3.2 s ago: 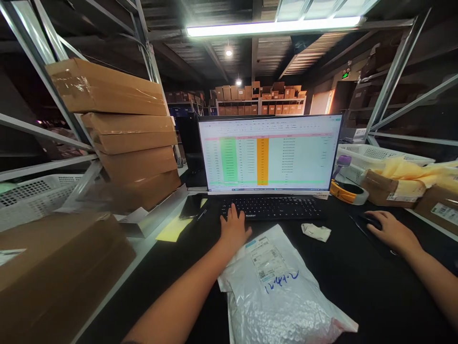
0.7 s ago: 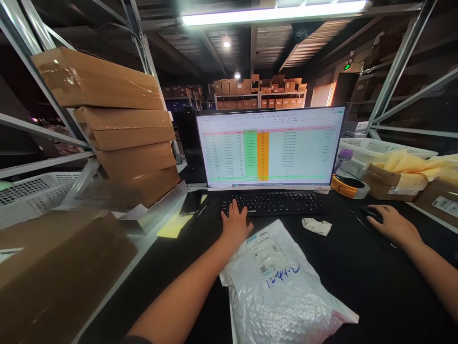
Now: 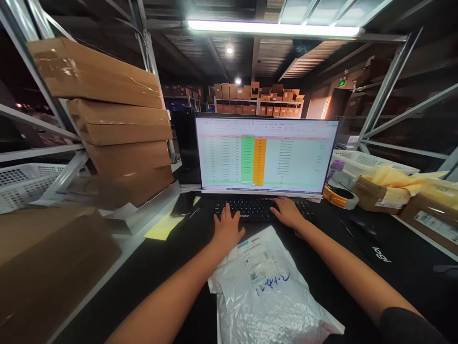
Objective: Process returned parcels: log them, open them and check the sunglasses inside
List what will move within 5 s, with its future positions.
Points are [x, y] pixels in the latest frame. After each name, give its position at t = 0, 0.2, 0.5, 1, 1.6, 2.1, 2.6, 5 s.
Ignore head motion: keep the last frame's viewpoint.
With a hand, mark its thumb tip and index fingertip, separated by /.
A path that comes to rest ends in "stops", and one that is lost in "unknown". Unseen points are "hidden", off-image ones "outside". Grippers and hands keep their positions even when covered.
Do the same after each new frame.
right hand: [270, 210]/[269, 202] [271, 211]/[270, 202] [290, 217]/[287, 207] [359, 224]/[362, 217] [360, 227]/[357, 218] stops

